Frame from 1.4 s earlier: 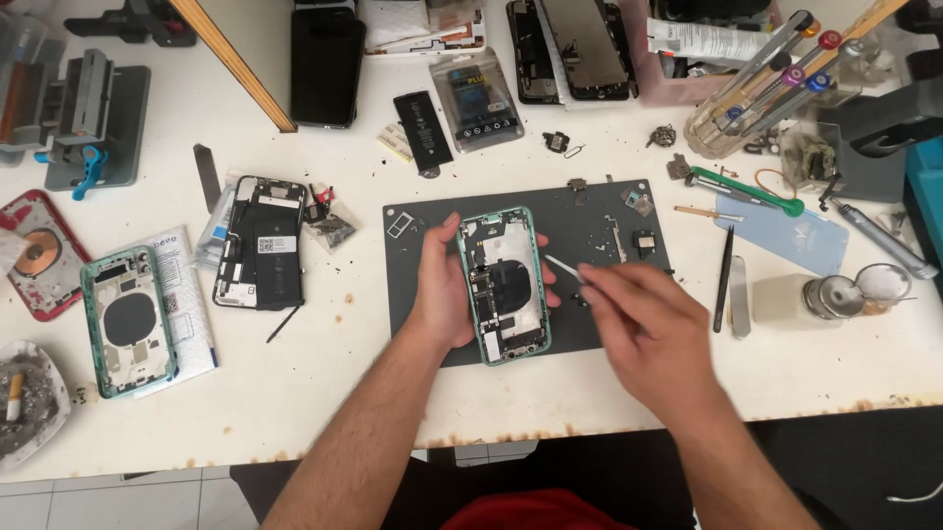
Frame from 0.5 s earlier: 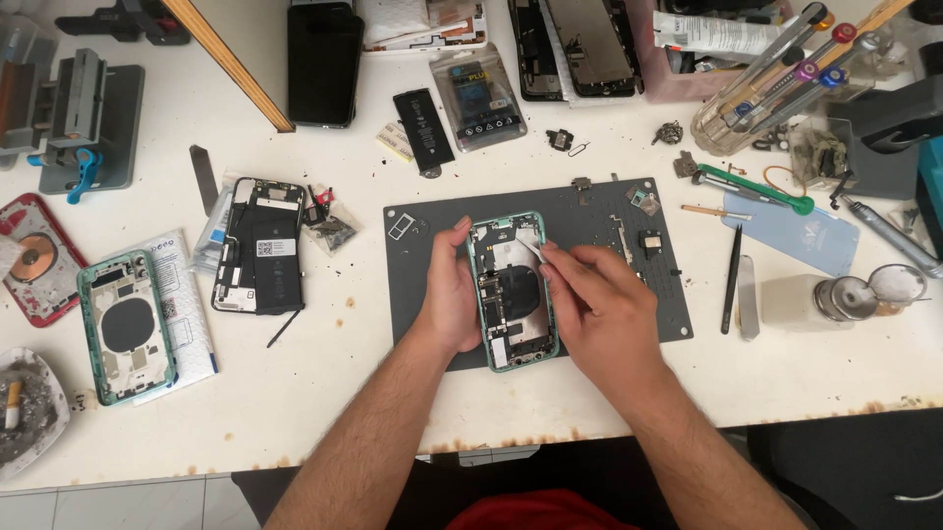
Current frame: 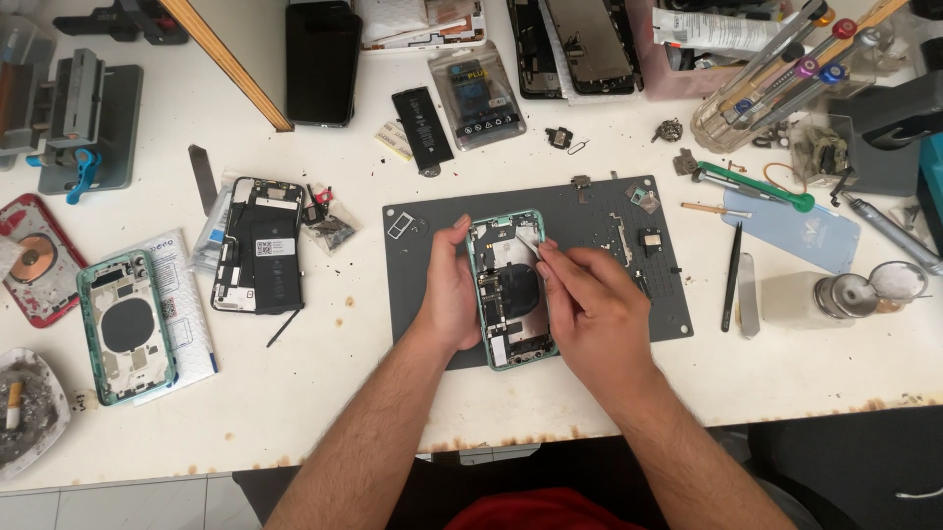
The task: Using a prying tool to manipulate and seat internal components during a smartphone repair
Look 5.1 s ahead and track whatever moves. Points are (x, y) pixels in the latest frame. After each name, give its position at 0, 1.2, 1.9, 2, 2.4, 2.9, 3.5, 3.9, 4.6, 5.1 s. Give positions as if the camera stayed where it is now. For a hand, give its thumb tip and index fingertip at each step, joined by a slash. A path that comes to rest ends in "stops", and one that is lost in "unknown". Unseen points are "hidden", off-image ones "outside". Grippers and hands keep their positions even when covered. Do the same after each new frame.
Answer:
silver tweezers: (538, 255) (530, 250) (531, 248) (532, 248) (532, 248) (535, 249) (534, 247) (536, 246) (543, 262) (557, 265)
left hand: (469, 208)/(516, 235) (466, 215)/(538, 228) (470, 206)/(532, 224) (472, 206)/(532, 224) (464, 212)/(537, 228) (474, 200)/(533, 223) (473, 201)/(534, 223) (476, 206)/(533, 224) (470, 224)/(534, 223) (474, 220)/(523, 239)

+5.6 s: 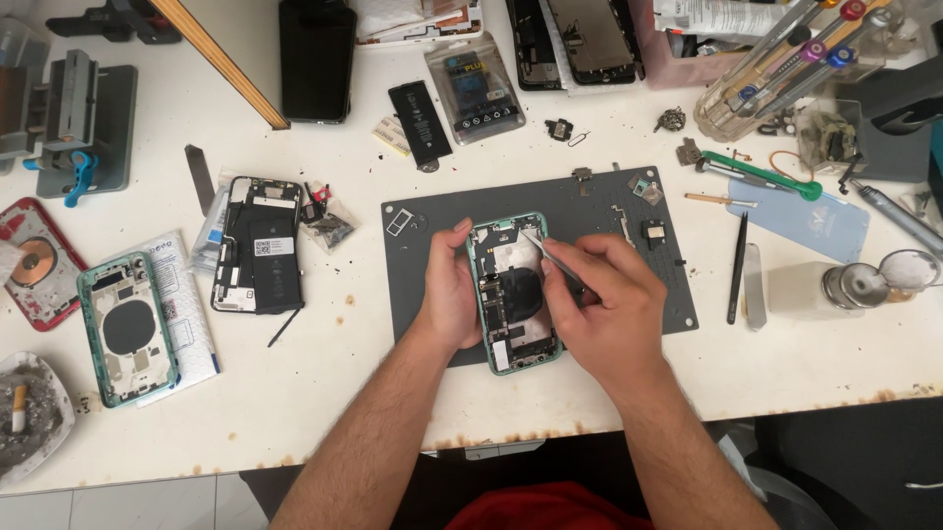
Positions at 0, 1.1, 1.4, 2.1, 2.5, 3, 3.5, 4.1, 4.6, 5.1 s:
opened green phone with logic board: (514, 293) (514, 295) (515, 296) (507, 282) (505, 278) stops
silver tweezers: (557, 264) (558, 265) (561, 268) (641, 247) (809, 289) (753, 355) (759, 350) (618, 211) (595, 211) (585, 215)
left hand: (471, 211)/(516, 237) (473, 216)/(517, 246) (474, 216)/(522, 246) (469, 212)/(554, 238) (464, 207)/(548, 236) (465, 211)/(543, 227) (464, 211)/(546, 228) stops
right hand: (552, 260)/(547, 244) (549, 264)/(542, 245) (549, 263)/(542, 248) (650, 263)/(656, 236) (758, 352)/(802, 256) (726, 345)/(729, 332) (725, 345)/(734, 327) (585, 206)/(574, 208) (564, 208)/(559, 205) (554, 210)/(552, 209)

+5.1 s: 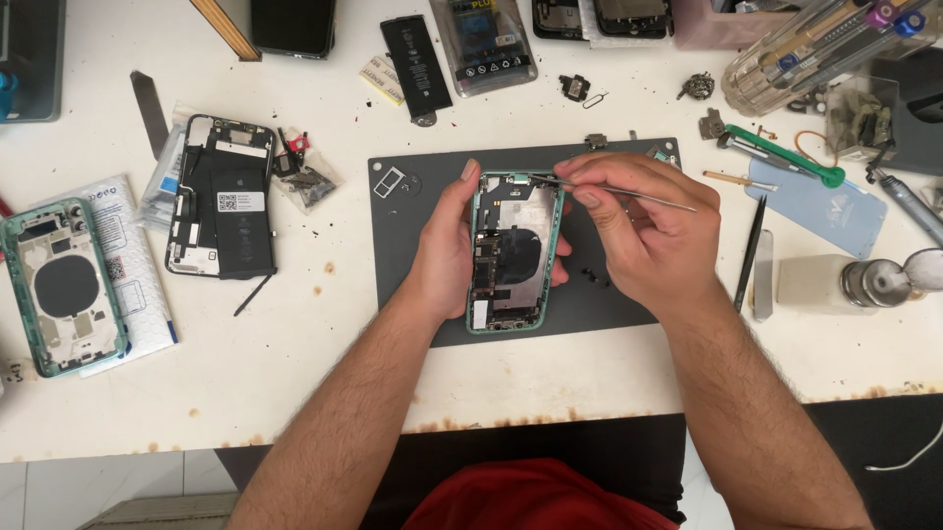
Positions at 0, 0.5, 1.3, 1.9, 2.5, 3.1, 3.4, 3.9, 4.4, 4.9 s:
silver tweezers: (614, 191) (611, 201) (616, 199) (614, 211) (612, 205) (636, 202) (631, 204) (615, 211) stops
left hand: (476, 163)/(566, 206) (479, 166)/(563, 213) (479, 167)/(565, 212) (481, 172)/(562, 224) (483, 173)/(564, 232) (484, 176)/(571, 220) (486, 176)/(571, 221) (485, 175)/(566, 225) stops
right hand: (579, 184)/(576, 181) (577, 199)/(576, 185) (581, 191)/(577, 186) (571, 206)/(562, 193) (575, 205)/(562, 189) (588, 192)/(576, 192) (583, 194)/(573, 192) (575, 204)/(569, 197) (580, 212)/(567, 199) (578, 212)/(562, 200)

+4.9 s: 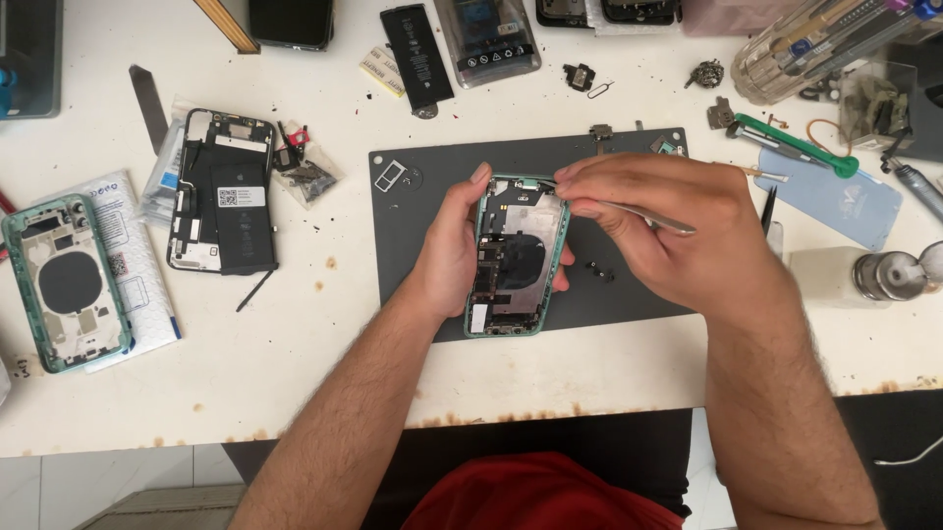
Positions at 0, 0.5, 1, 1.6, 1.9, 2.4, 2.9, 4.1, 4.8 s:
silver tweezers: (622, 208) (660, 183) (637, 191) (645, 186) (641, 193) (635, 198) (629, 207) (804, 153) (753, 239)
left hand: (487, 169)/(571, 222) (490, 168)/(574, 217) (492, 169)/(575, 206) (498, 180)/(558, 190) (521, 187)/(555, 199) (531, 184)/(552, 202) (531, 186)/(552, 201) (526, 176)/(538, 194) (527, 177)/(539, 195)
right hand: (581, 205)/(565, 193) (612, 179)/(587, 185) (579, 187)/(573, 183) (599, 175)/(583, 173) (588, 184)/(577, 183) (582, 192)/(578, 187) (580, 200)/(576, 197) (774, 171)/(776, 177) (787, 295)/(802, 290)

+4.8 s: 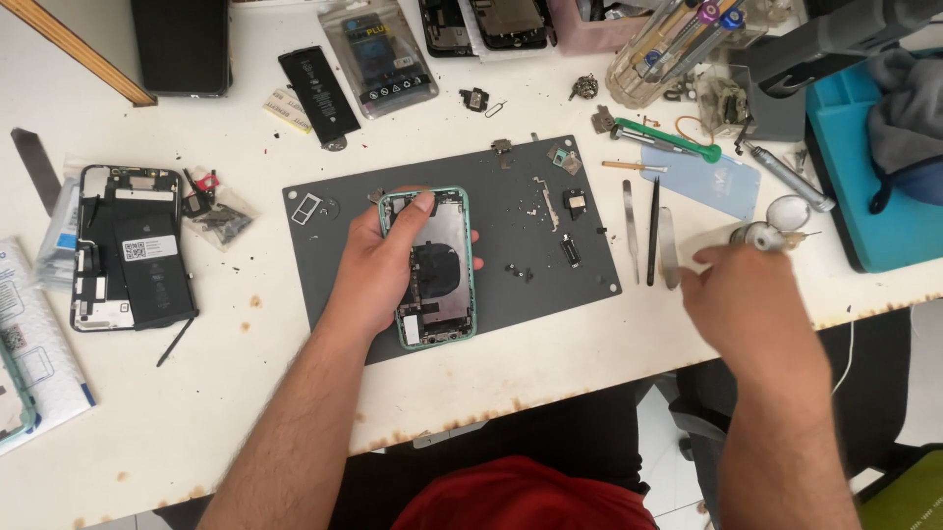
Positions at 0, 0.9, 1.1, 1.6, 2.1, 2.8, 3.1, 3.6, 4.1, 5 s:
flat metal prying blade: (667, 247) (688, 221) (651, 227) (545, 107) (501, 153) (484, 181) (482, 182) (474, 185) (473, 189) (473, 198)
left hand: (429, 193)/(447, 208) (428, 199)/(436, 205) (428, 199)/(439, 207) (441, 203)/(465, 194) (432, 205)/(460, 198) (433, 204)/(464, 199) (431, 203)/(465, 201) stops
right hand: (680, 269)/(695, 263) (715, 269)/(705, 261) (626, 294)/(621, 289) (478, 162)/(479, 143) (466, 186)/(459, 173) (456, 187)/(450, 183) (456, 186)/(451, 185) (456, 186)/(448, 188) stops

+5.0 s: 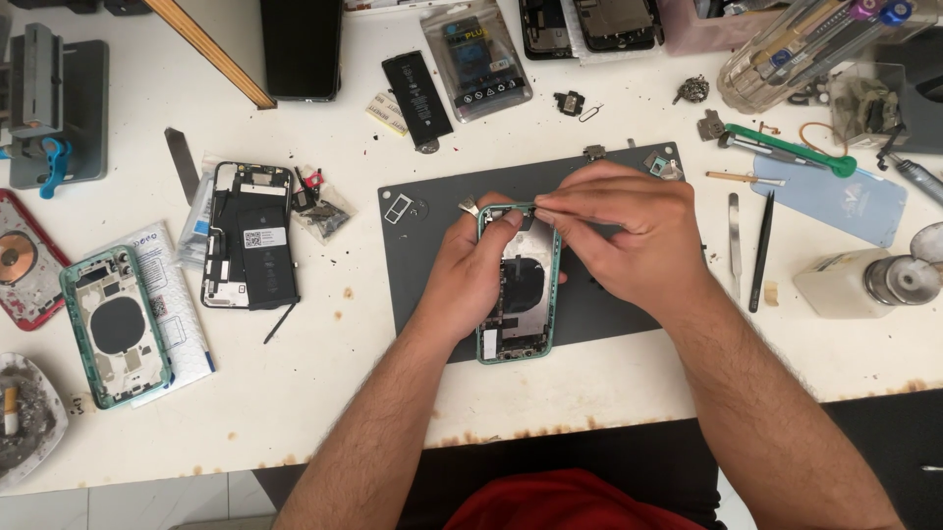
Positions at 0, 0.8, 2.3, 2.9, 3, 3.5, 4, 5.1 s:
opened green phone with logic board: (519, 283) (517, 284) (518, 285) (516, 291) (518, 294) (523, 300) (513, 304) (514, 299)
flat metal prying blade: (572, 215) (585, 221) (584, 200) (579, 179) (582, 173) (582, 173) (584, 187) (594, 190)
left hand: (515, 213)/(558, 215) (513, 209)/(562, 216) (506, 208)/(562, 217) (499, 208)/(558, 219) (491, 208)/(555, 214) (489, 220)/(562, 220) (486, 221)/(556, 238) (487, 221)/(555, 219)

